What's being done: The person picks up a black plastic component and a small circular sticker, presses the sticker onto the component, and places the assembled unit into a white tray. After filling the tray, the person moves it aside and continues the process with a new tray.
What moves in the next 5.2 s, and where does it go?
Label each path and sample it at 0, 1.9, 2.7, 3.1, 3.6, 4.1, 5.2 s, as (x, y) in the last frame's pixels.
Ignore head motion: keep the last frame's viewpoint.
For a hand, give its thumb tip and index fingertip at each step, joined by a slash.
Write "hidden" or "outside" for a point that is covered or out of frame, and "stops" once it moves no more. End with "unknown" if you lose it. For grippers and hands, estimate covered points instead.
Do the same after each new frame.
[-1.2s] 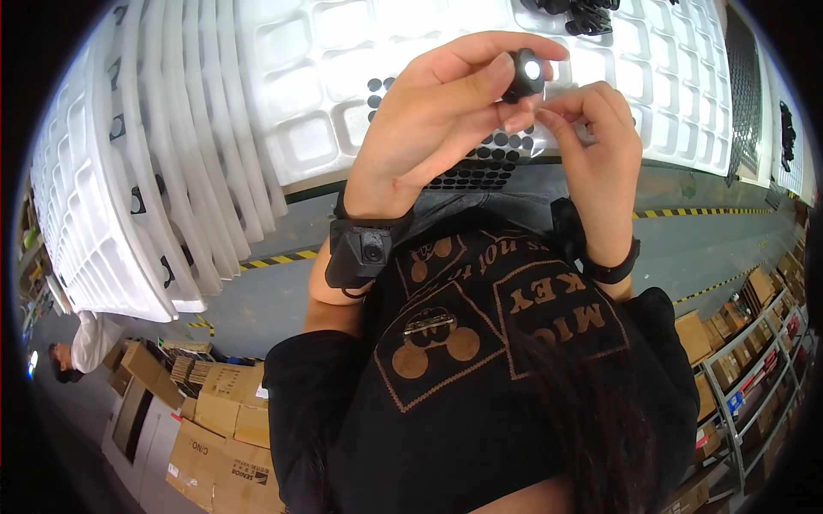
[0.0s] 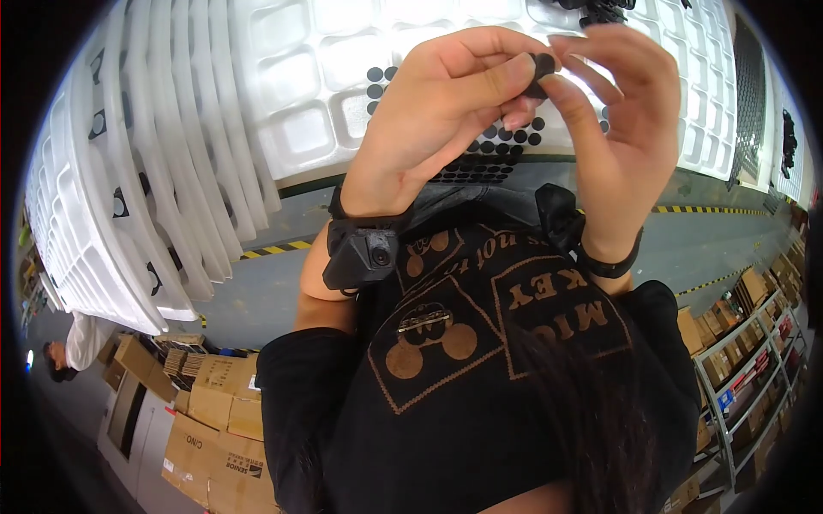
black oval plastic component: (538, 75) (554, 86) (558, 76) (558, 80) (562, 95) (571, 93) hidden
left hand: (525, 65)/(559, 60) (547, 87)/(567, 67) (548, 76)/(565, 57) (550, 77)/(565, 59) (554, 106)/(569, 75) (564, 95)/(564, 66) (581, 7)/outside
right hand: (554, 73)/(569, 47) (571, 97)/(583, 72) (560, 137)/(568, 124) (569, 145)/(579, 129) (582, 102)/(594, 95) (570, 103)/(588, 65) (515, 136)/(524, 68)

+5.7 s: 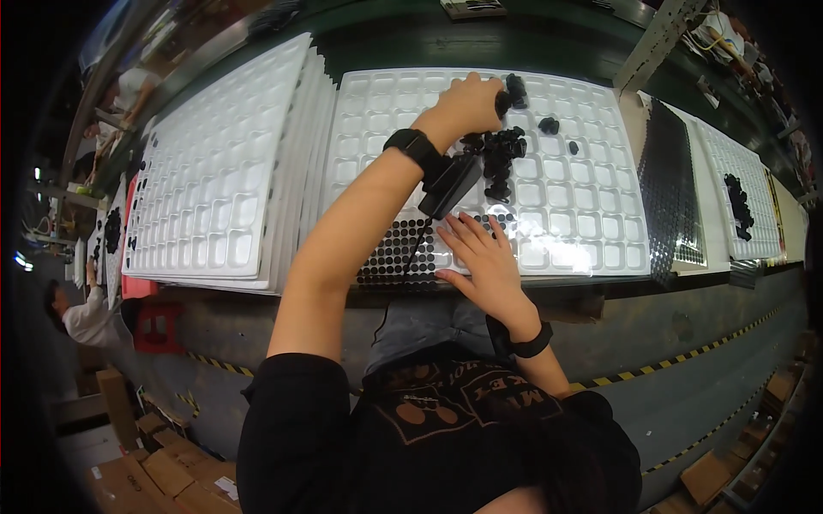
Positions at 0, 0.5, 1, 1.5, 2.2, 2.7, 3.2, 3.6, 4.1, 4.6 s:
bunch of black plastic components: hidden hidden hidden hidden hidden (142, 166) (155, 149) (148, 148) (137, 170) (124, 195)
left hand: (489, 118)/(500, 90) (502, 169)/(512, 156) (275, 118)/(247, 76) (144, 241)/(141, 237) (144, 200)/(144, 196) (147, 164)/(146, 162) (152, 137)/(152, 133) (144, 147)/(143, 143) (129, 162)/(127, 167) (115, 191)/(116, 191)
right hand: (441, 272)/(448, 235) (443, 269)/(455, 246) (461, 241)/(458, 205) (468, 238)/(462, 202) (470, 240)/(466, 208) (476, 244)/(471, 212) (481, 249)/(471, 218) (475, 251)/(473, 219) (484, 249)/(475, 220) (480, 243)/(470, 214)

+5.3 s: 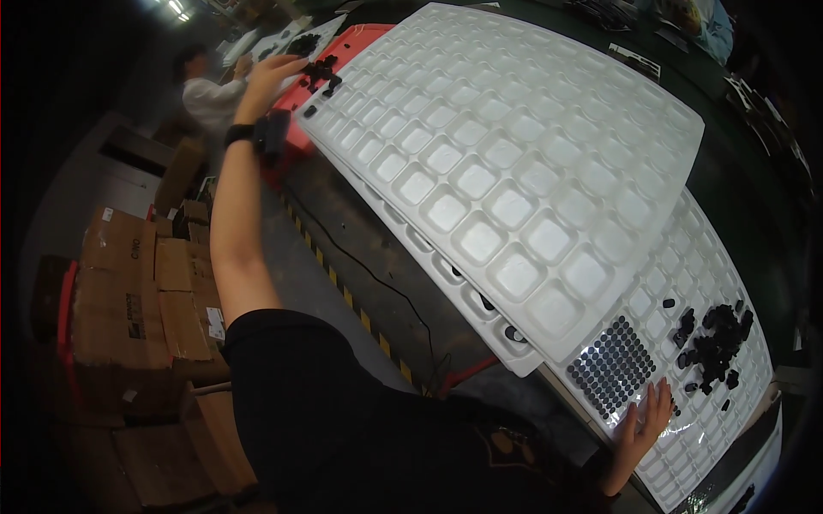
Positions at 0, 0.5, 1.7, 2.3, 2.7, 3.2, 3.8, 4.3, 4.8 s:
bunch of black plastic components: (316, 72) (294, 89) (451, 255) (629, 394) (637, 385) (636, 386) (636, 394) (636, 391) (630, 389)
black oval plastic component: hidden hidden hidden (654, 384) (656, 390) (659, 390) (655, 413) (650, 405) (650, 397)
left hand: (303, 61)/(302, 58) (273, 80)/(275, 76) (528, 88)/(607, 133) (657, 367)/(665, 371) (651, 393)/(664, 381) (651, 387)/(664, 373) (648, 410)/(656, 397) (650, 402)/(658, 395) (656, 382)/(654, 382)
right hand: (638, 408)/(652, 385) (640, 406)/(654, 385) (644, 402)/(665, 384) (646, 417)/(669, 399) (651, 396)/(659, 389) (652, 394)/(661, 390) (647, 422)/(681, 410) (641, 411)/(682, 398) (656, 407)/(665, 403)

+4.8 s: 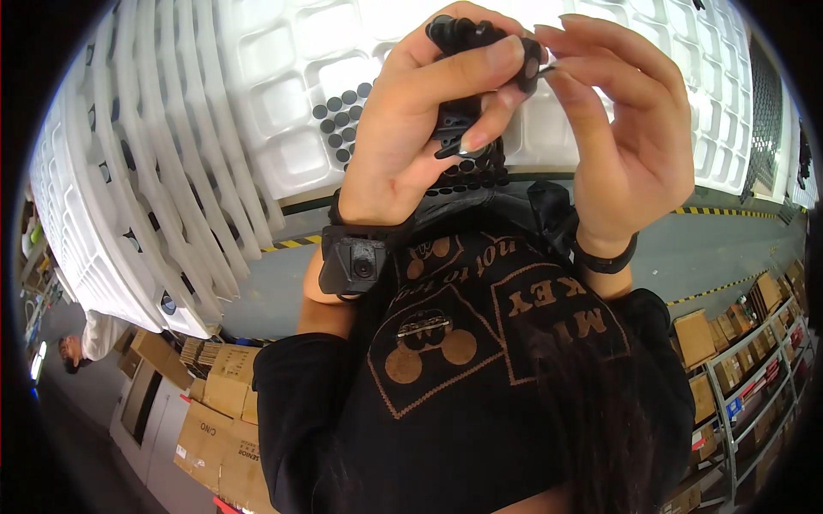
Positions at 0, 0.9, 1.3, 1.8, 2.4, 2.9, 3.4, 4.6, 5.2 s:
bunch of black plastic components: (460, 90) (456, 91) (467, 92) (471, 96) (455, 97) (449, 97) (454, 96) (466, 110) (462, 126)
black oval plastic component: (527, 64) (514, 55) (622, 63) hidden hidden hidden hidden hidden hidden
black oval plastic component: hidden hidden hidden (533, 78) (518, 47) (513, 40) (513, 44) hidden hidden
left hand: (494, 31)/(504, 32) (485, 31)/(518, 38) (517, 62)/(534, 40) (515, 60)/(536, 55) (480, 30)/(522, 31) (488, 28)/(534, 32) (486, 21)/(528, 34) (492, 19)/(540, 43) (499, 26)/(537, 46)
right hand: (562, 72)/(570, 52) (534, 74)/(544, 13) (627, 85)/(631, 38) (568, 51)/(574, 43) (563, 62)/(585, 56) (539, 51)/(542, 39) (524, 60)/(526, 23) (576, 59)/(584, 55) (587, 62)/(596, 53)

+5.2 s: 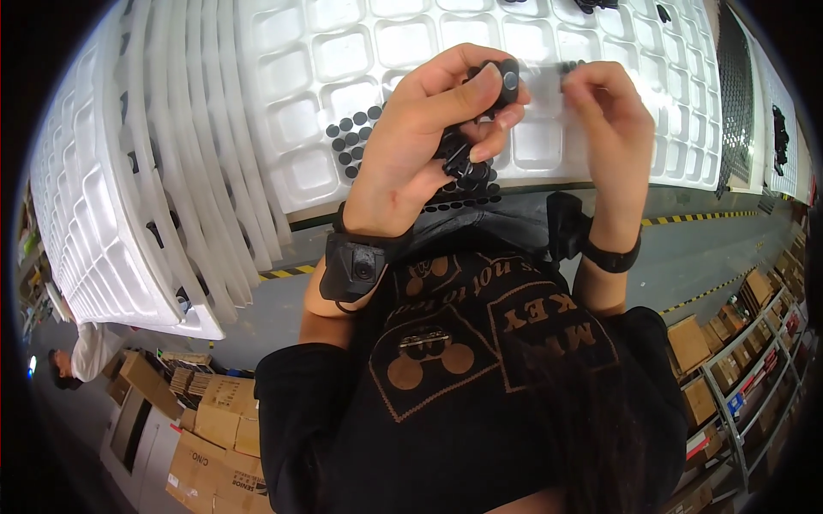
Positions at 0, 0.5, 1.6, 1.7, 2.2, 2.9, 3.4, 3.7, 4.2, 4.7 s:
black oval plastic component: (507, 82) (502, 78) (577, 61) hidden hidden hidden hidden hidden hidden hidden
black oval plastic component: hidden hidden (485, 75) (486, 75) (502, 80) (521, 100) (521, 93) (657, 110) hidden hidden
left hand: (488, 57)/(519, 72) (479, 61)/(522, 71) (471, 45)/(496, 59) (471, 47)/(493, 68) (485, 60)/(519, 67) (507, 86)/(528, 86) (509, 77)/(529, 77) (497, 59)/(522, 72) (499, 71)/(514, 84) (509, 76)/(527, 85)
right hand: (561, 83)/(569, 74) (529, 77)/(528, 68) (564, 90)/(577, 45) (582, 60)/(601, 31) (563, 72)/(564, 66) (541, 102)/(546, 95) (547, 99)/(551, 66) (633, 121)/(653, 72) (574, 90)/(567, 73) (584, 97)/(588, 90)

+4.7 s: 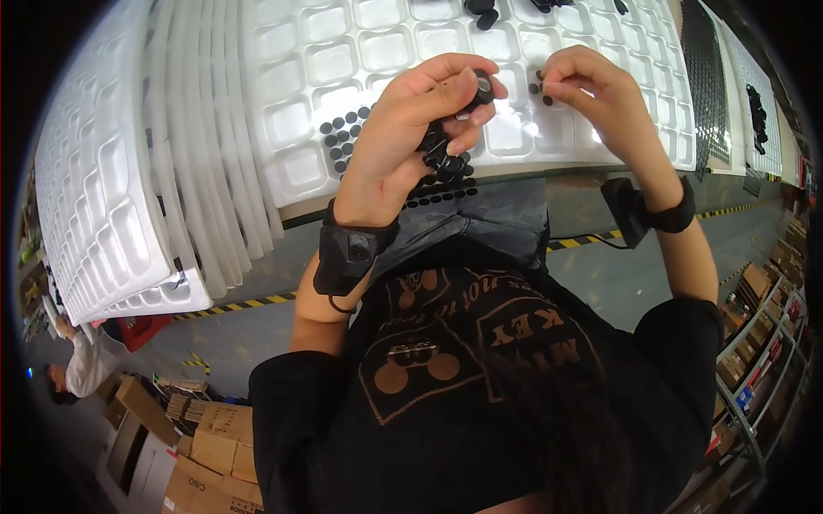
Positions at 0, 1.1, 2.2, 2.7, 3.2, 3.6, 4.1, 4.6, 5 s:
bunch of black plastic components: (437, 141) (474, 116) (468, 126) (469, 124) (457, 104) (483, 86) (460, 90) (453, 92) (456, 105)
black oval plastic component: (481, 90) (513, 60) (510, 80) (507, 76) hidden hidden hidden hidden hidden
left hand: (469, 69)/(488, 78) (494, 38)/(522, 54) (495, 54)/(524, 73) (489, 48)/(518, 73) (434, 36)/(475, 39) (465, 38)/(521, 46) (441, 33)/(506, 43) (460, 30)/(498, 25) (452, 22)/(504, 44)
right hand: (548, 90)/(551, 83) (555, 124)/(558, 118) (529, 80)/(533, 69) (522, 85)/(521, 47) (508, 145)/(516, 96) (498, 118)/(516, 86) (555, 117)/(563, 108) (547, 114)/(555, 110) (565, 101)/(571, 98)

